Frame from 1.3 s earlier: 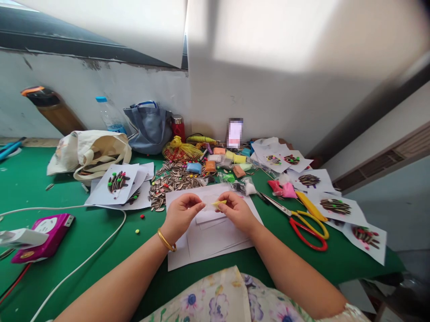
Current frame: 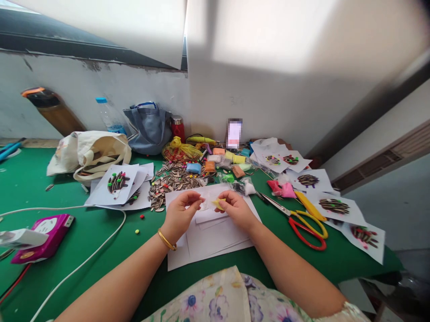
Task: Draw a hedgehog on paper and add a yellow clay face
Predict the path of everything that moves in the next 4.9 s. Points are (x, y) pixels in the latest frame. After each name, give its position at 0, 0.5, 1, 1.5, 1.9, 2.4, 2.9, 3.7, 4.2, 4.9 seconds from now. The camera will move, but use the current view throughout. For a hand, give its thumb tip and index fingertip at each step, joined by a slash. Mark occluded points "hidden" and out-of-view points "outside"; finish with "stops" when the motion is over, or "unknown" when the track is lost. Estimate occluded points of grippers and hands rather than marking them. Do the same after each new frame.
small plastic bag of yellow clay: (218, 204) (216, 206) (217, 203) (228, 201) (229, 202) (229, 204) (230, 206) (231, 207) (232, 207) (227, 203)
left hand: (203, 201)/(200, 198) (205, 207)/(206, 208) (203, 204)/(204, 202) (204, 201)/(204, 196) (211, 208)/(210, 198) (210, 210)/(209, 198) (207, 206)/(210, 204) (205, 204)/(207, 199) (204, 202)/(203, 204) (207, 205)/(204, 202)
right hand: (218, 201)/(219, 200) (216, 203)/(217, 202) (218, 202)/(218, 201) (229, 198)/(224, 196) (209, 212)/(207, 212) (213, 210)/(208, 211) (221, 203)/(218, 205) (214, 218)/(209, 220) (224, 206)/(218, 209) (226, 207)/(223, 200)

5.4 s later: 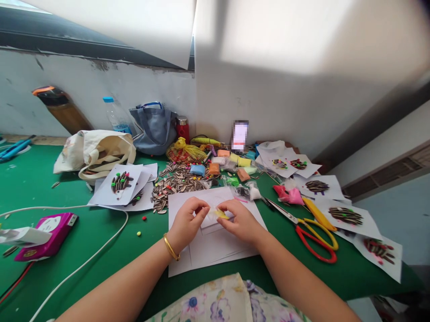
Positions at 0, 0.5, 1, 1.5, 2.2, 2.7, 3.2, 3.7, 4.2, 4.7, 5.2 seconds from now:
small plastic bag of yellow clay: (220, 214) (238, 206) (241, 203) stops
left hand: (208, 208)/(209, 210) (203, 203)/(203, 202) (202, 208)/(205, 210) (202, 208)/(204, 210) (202, 208)/(203, 209) (199, 209)/(203, 208) (201, 211)/(203, 213) stops
right hand: (219, 219)/(217, 211) (241, 209)/(234, 198) (208, 215)/(213, 212) (218, 211)/(218, 213) (214, 224)/(215, 227) (221, 220)/(219, 222) (219, 222)/(216, 224) stops

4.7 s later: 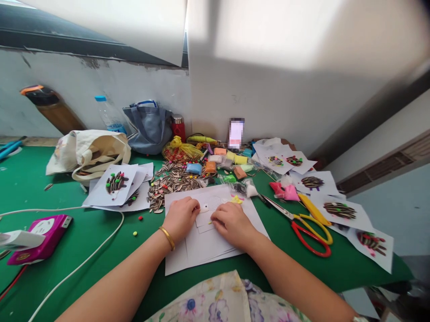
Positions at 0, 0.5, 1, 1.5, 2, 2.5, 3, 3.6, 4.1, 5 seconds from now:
small plastic bag of yellow clay: (237, 200) (237, 200) (237, 200) (237, 200) (237, 200) (237, 200) (237, 200) (234, 200) (219, 211) (218, 215)
left hand: (198, 209)/(198, 211) (198, 210)/(199, 210) (197, 208)/(200, 210) (196, 212)/(200, 211) (195, 212)/(199, 211) (202, 208)/(204, 210) (214, 215)/(211, 223) (209, 211)/(207, 210) (207, 214)/(209, 212) (208, 215)/(209, 215)
right hand: (215, 221)/(213, 222) (215, 221)/(213, 222) (215, 222)/(212, 222) (215, 221)/(212, 222) (210, 224)/(211, 226) (214, 217)/(211, 219) (215, 218)/(208, 218) (241, 206)/(231, 197) (221, 215)/(217, 207) (213, 217)/(208, 207)

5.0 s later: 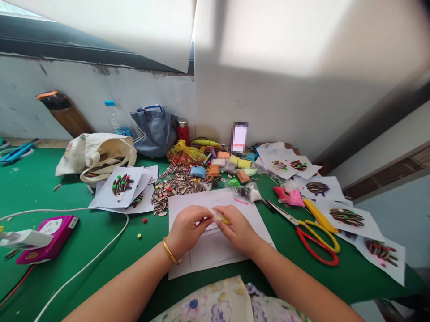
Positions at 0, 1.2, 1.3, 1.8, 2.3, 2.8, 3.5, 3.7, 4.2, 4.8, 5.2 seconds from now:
small plastic bag of yellow clay: (222, 218) (220, 220) (219, 219) (218, 219) (220, 207) (221, 209) (247, 203) (246, 203) (252, 201) (253, 204) (218, 206)
left hand: (212, 219)/(214, 219) (210, 218)/(214, 222) (211, 219)/(214, 223) (209, 219)/(212, 224) (206, 215)/(210, 214) (208, 215)/(210, 210) (206, 225)/(210, 203) (206, 227)/(212, 210) (207, 226)/(211, 206) (207, 224)/(211, 205) (210, 211)/(208, 199)
right hand: (217, 221)/(212, 210) (221, 225)/(210, 208) (221, 224)/(209, 208) (220, 223)/(208, 206) (222, 213)/(219, 194) (220, 212)/(216, 205) (247, 206)/(244, 202) (247, 205)/(243, 202) (253, 205)/(249, 201) (254, 207)/(250, 201) (216, 213)/(213, 195)

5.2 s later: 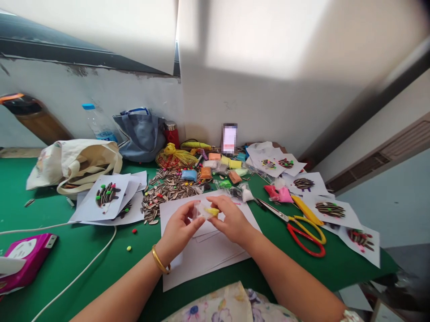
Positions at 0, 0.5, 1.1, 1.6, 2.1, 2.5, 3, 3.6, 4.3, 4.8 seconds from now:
small plastic bag of yellow clay: (211, 211) (205, 220) (205, 213) (211, 219) (213, 211) (249, 186) (252, 189) stops
pink clay sculpting tool: (236, 203) (236, 203) (236, 203) (236, 203) (236, 203) (236, 203) hidden hidden (226, 210) (229, 230)
left hand: (203, 216)/(200, 204) (203, 215)/(200, 222) (195, 207)/(192, 212) (204, 217)/(201, 223) (203, 217)/(202, 217) (190, 212)/(197, 202) (188, 219)/(200, 211) (192, 214)/(197, 204) (196, 220)/(190, 229) (203, 232)/(208, 220)
right hand: (209, 218)/(205, 200) (204, 218)/(206, 218) (213, 212)/(211, 206) (205, 223)/(204, 222) (211, 215)/(209, 208) (251, 187)/(249, 185) (230, 201)/(228, 200) (232, 200)/(228, 198) (232, 220)/(225, 203) (222, 232)/(223, 231)

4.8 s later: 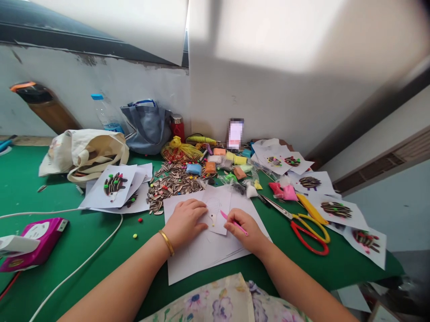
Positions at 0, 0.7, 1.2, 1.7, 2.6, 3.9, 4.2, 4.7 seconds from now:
pink clay sculpting tool: (233, 223) (229, 232) (227, 233) (225, 236) (225, 236) (229, 235) (238, 217) (240, 215)
right hand: (226, 224)/(227, 224) (225, 229)/(220, 230) (225, 230)/(220, 230) (225, 231)/(219, 230) (224, 232)/(218, 231) (226, 229)/(221, 229) (236, 213)/(232, 212) (238, 214)/(234, 200)

